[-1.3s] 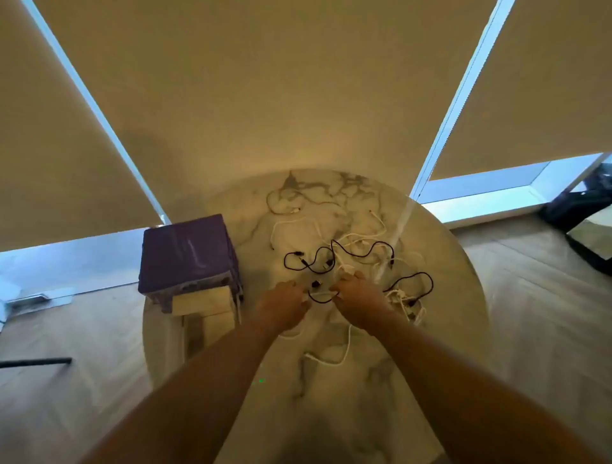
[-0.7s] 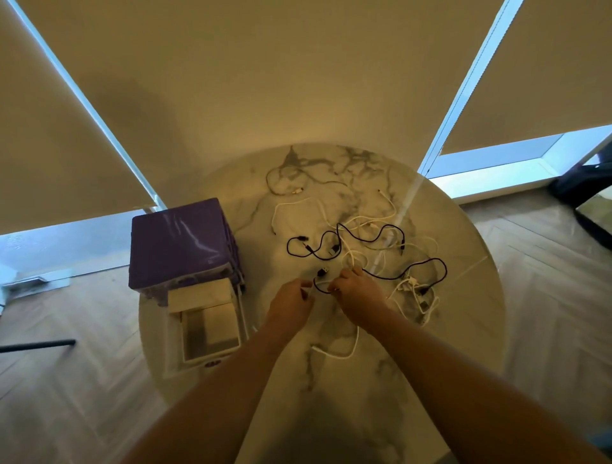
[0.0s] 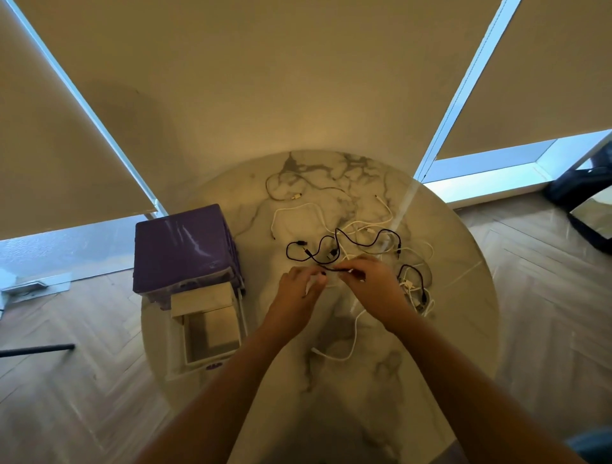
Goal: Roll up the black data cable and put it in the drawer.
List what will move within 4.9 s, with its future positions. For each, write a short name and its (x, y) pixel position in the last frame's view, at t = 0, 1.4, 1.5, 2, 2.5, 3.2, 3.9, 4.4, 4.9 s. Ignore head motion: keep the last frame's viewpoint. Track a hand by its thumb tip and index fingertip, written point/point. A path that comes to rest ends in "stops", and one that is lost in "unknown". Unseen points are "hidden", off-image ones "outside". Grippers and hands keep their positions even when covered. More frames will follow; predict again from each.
black data cable: (352, 272) (320, 267) (317, 266) (306, 266) (312, 251) (294, 258) (311, 277) (315, 272) (313, 269)
left hand: (323, 277)/(323, 269) (282, 231)/(307, 223) (284, 231)/(304, 222) (289, 238)/(309, 235) (295, 242)/(314, 257) (262, 226)/(289, 228) (295, 264)/(315, 283) (302, 264)/(293, 283) (298, 248)/(312, 277)
right hand: (339, 272)/(333, 264) (311, 268)/(314, 280) (305, 269)/(312, 290) (311, 266)/(305, 269) (329, 243)/(317, 232) (312, 283)/(306, 278) (335, 254)/(326, 274) (333, 263)/(316, 259) (313, 280)/(309, 281)

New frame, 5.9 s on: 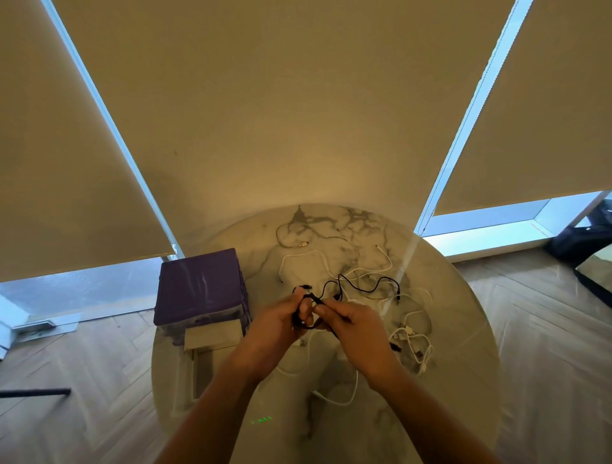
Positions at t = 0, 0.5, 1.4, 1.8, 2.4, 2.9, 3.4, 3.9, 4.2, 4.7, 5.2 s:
black data cable: (309, 310) (317, 311) (319, 304) (313, 309) (305, 299) (317, 306) (322, 306) (320, 305) (314, 296) (305, 290) (305, 296)
left hand: (305, 291)/(306, 316) (303, 293)/(308, 297) (307, 295)/(311, 287) (307, 299)/(313, 300) (294, 292)/(302, 291) (307, 297)/(310, 295) (311, 299)/(317, 294) (310, 298)/(314, 293) (304, 285)/(307, 281) (298, 280)/(299, 274) (293, 284)/(302, 286)
right hand: (319, 309)/(313, 306) (326, 305)/(324, 307) (329, 298)/(324, 300) (324, 302)/(321, 301) (336, 310)/(331, 304) (335, 300)/(323, 296) (337, 296)/(321, 294) (320, 315)/(310, 301) (311, 348)/(310, 329) (307, 332)/(317, 319) (317, 311)/(315, 302)

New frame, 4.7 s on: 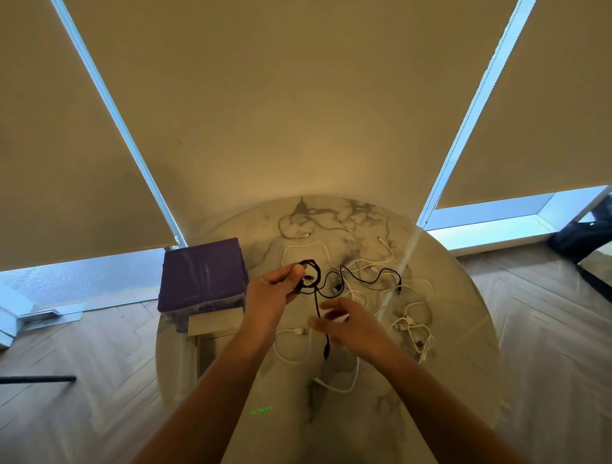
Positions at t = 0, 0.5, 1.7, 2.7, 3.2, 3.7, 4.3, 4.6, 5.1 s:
black data cable: (308, 278) (308, 284) (316, 298) (315, 293) (308, 288) (310, 292) (314, 297) (313, 300) (318, 298)
left hand: (301, 268)/(302, 262) (296, 272)/(305, 274) (309, 287)/(314, 282) (306, 277)/(309, 277) (299, 273)/(306, 276) (310, 272)/(310, 280) (318, 274)/(319, 289) (313, 278)/(320, 289) (313, 283)/(319, 283)
right hand: (309, 319)/(319, 307) (319, 299)/(318, 291) (344, 286)/(336, 279) (314, 318)/(326, 288) (325, 336)/(320, 314) (323, 306)/(318, 299) (330, 288)/(322, 277) (332, 290)/(328, 278) (334, 290)/(326, 283)

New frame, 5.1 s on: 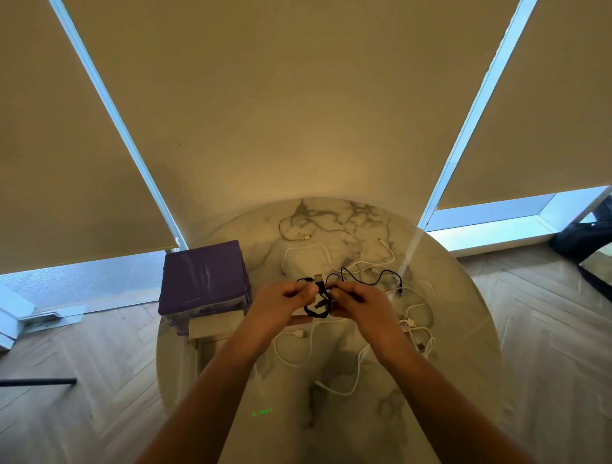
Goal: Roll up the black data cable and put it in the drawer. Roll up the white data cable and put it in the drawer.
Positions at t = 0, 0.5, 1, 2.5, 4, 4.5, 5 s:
black data cable: (318, 300) (316, 295) (320, 295) (310, 301) (224, 366) (219, 374) (216, 376)
left hand: (313, 286)/(319, 285) (310, 281)/(315, 281) (313, 281)/(316, 278) (306, 288)/(309, 289) (204, 375)/(196, 368) (200, 381)/(189, 381) (195, 385)/(184, 386)
right hand: (335, 292)/(327, 285) (332, 286)/(321, 285) (321, 303)/(324, 295) (322, 307)/(319, 304) (226, 357)/(231, 353) (230, 359)/(228, 358) (246, 357)/(244, 353)

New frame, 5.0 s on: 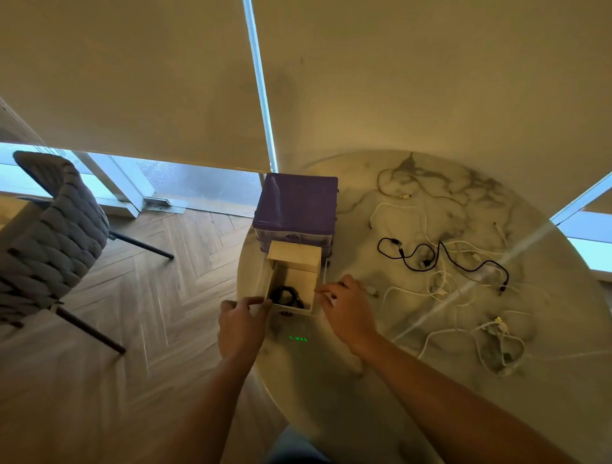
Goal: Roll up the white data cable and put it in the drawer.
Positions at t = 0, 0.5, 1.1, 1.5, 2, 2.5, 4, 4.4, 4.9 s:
white data cable: (459, 330) (459, 330) (512, 360) (483, 364) (512, 299) (475, 301) (481, 268) (475, 274) (453, 268)
left hand: (268, 298)/(258, 295) (358, 355)/(354, 351) (398, 352)/(389, 344) (367, 306)/(362, 303) (446, 333)/(454, 349) (388, 274)/(394, 300) (407, 249)/(429, 277) (413, 236)/(428, 251) (374, 220)/(399, 216)
right hand: (319, 293)/(316, 289) (404, 350)/(398, 344) (419, 360)/(412, 347) (453, 359)/(448, 361) (470, 261)/(472, 267) (461, 295)/(454, 309) (451, 253)/(438, 239) (443, 281)/(431, 273) (436, 303)/(430, 303)

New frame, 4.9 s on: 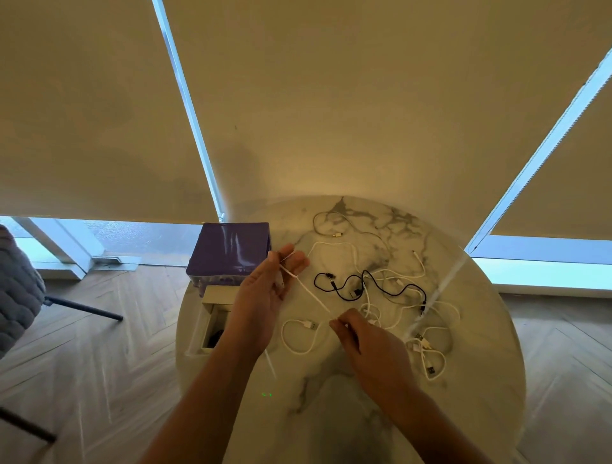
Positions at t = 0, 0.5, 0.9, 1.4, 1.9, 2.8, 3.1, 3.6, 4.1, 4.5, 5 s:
white data cable: (302, 284) (328, 305) (322, 291) (330, 299) (330, 302) (334, 297) (333, 302) (334, 297) (327, 295) (323, 291) (336, 300)
left hand: (274, 255)/(296, 250) (321, 294)/(339, 313) (309, 279)/(312, 292) (317, 287)/(328, 297) (323, 288)/(330, 306) (330, 297)/(339, 287) (331, 296)/(338, 290) (332, 299)/(335, 296) (316, 290)/(325, 295) (310, 285)/(319, 288) (324, 292)/(331, 294)
right hand: (333, 322)/(334, 324) (356, 284)/(347, 293) (356, 301)/(343, 295) (342, 289)/(332, 273) (335, 299)/(325, 289) (344, 297)/(341, 302) (339, 299)/(337, 303) (347, 293)/(343, 296) (335, 307)/(333, 300) (344, 325)/(339, 317) (350, 300)/(337, 291)

